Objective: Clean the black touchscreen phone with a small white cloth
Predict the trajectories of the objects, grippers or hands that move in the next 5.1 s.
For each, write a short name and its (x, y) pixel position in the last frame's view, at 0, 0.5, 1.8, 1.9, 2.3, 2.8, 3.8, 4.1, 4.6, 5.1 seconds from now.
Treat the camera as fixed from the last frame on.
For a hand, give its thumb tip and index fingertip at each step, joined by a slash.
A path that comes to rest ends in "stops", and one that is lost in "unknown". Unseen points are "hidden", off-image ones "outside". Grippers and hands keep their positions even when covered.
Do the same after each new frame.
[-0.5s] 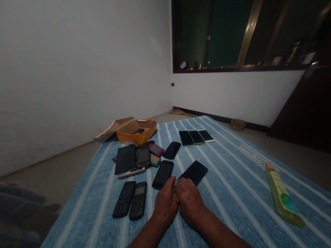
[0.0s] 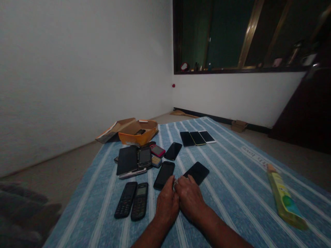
small white cloth: (176, 183) (176, 180) (195, 165) (196, 164) (199, 166) (203, 169) (191, 162) (195, 163) (201, 169) (201, 171)
black touchscreen phone: (195, 175) (195, 175) (189, 180) (190, 180) (191, 180) (191, 179) (189, 180) (189, 180) stops
left hand: (174, 190)/(173, 176) (174, 190)/(173, 176) (180, 193)/(176, 178) (180, 193)/(176, 179) (178, 193)/(177, 180) (179, 194)/(179, 182) (181, 196)/(180, 182) stops
right hand: (177, 189)/(173, 185) (176, 187)/(173, 184) (199, 166)/(194, 167) (200, 165)/(195, 165) (203, 167)/(198, 168) (206, 172)/(203, 173) (196, 163)/(193, 164) (198, 164)/(195, 165) (206, 170)/(202, 171) (206, 173)/(204, 175)

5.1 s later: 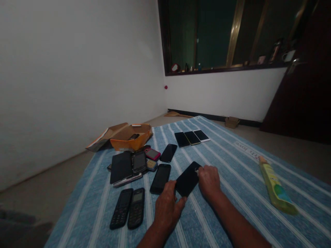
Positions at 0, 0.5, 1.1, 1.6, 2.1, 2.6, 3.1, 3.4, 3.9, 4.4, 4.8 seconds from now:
small white cloth: (198, 171) (188, 181) (188, 183) (189, 183) hidden hidden hidden (178, 197) (196, 172) (196, 169) (185, 183)
left hand: (181, 198)/(178, 184) (181, 197)/(178, 184) (182, 198)/(178, 183) (181, 198)/(179, 184) (180, 197)/(178, 183) (177, 195)/(178, 183) (175, 196)/(178, 183) (174, 195)/(177, 183) (177, 192)/(177, 183) stops
right hand: (203, 172)/(201, 174) (193, 183)/(193, 184) (192, 184)/(192, 184) (193, 185)/(192, 185) (184, 196)/(183, 193) (182, 199)/(181, 197) (181, 202)/(179, 201) (184, 196)/(179, 194) (201, 175)/(191, 169) (200, 171)/(195, 170) (186, 191)/(185, 191)

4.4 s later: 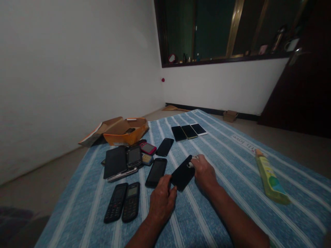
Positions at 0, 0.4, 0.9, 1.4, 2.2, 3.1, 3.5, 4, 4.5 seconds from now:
small white cloth: (192, 163) (181, 177) (179, 177) (178, 177) hidden hidden hidden hidden hidden
black touchscreen phone: (184, 173) (187, 168) (187, 168) (187, 168) (188, 169) (189, 167) (189, 167) (183, 174) (184, 174)
left hand: (173, 187)/(173, 177) (172, 188)/(173, 177) (173, 187)/(173, 177) (172, 188)/(173, 178) (171, 187)/(172, 174) (166, 186)/(164, 172) (168, 187)/(164, 171) (170, 187)/(166, 173) (170, 187)/(167, 173)
right hand: (196, 165)/(191, 164) (181, 185)/(180, 185) (181, 185)/(178, 187) (180, 184)/(177, 186) (170, 187)/(167, 187) (166, 184)/(166, 183) (165, 185)/(167, 181) (182, 168)/(179, 170) (180, 169)/(177, 172)

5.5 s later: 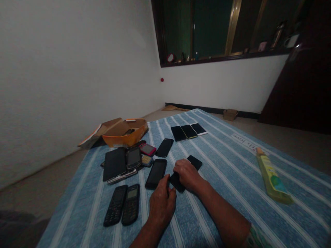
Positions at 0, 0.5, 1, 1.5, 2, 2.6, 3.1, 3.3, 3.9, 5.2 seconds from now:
small white cloth: hidden hidden (185, 166) (185, 167) (184, 167) (191, 164) (188, 163) (190, 158) hidden (193, 160)
black touchscreen phone: (184, 174) (184, 174) (190, 167) (182, 176) (190, 167) (185, 173) stops
right hand: (178, 172)/(176, 175) (191, 161)/(186, 161) (174, 180)/(173, 181) (187, 166)/(183, 167) (172, 182)/(171, 180) (180, 175)/(177, 174) (179, 173)/(175, 171) (188, 166)/(184, 166) (189, 166)/(184, 166) (197, 165)/(192, 162)

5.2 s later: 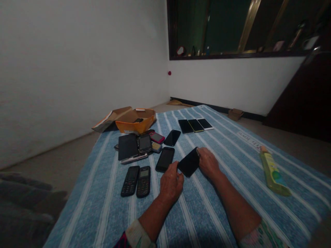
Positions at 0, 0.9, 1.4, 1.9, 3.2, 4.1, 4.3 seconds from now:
small white cloth: (198, 150) (188, 165) (196, 151) hidden hidden hidden hidden
left hand: (179, 174)/(178, 162) (180, 174)/(182, 164) (181, 177)/(183, 166) (182, 177)/(183, 165) (178, 174)/(177, 162) (183, 180)/(181, 166) (184, 180)/(183, 167)
right hand: (201, 155)/(197, 152) (188, 176)/(181, 168) (193, 160)/(186, 158) (197, 158)/(191, 157) (177, 174)/(174, 173) (191, 161)/(185, 161) (196, 156)/(190, 155)

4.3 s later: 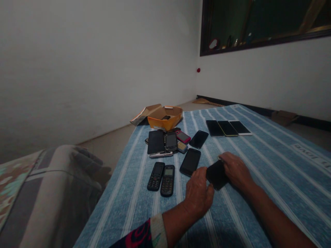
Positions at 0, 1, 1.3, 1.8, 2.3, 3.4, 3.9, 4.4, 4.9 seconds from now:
right hand: (226, 163)/(218, 159) (227, 158)/(219, 156) (216, 170)/(208, 168) (226, 160)/(218, 157) (229, 160)/(223, 156) (240, 169)/(237, 171) (236, 172)/(233, 175) (221, 184)/(217, 186) (230, 169)/(225, 163)

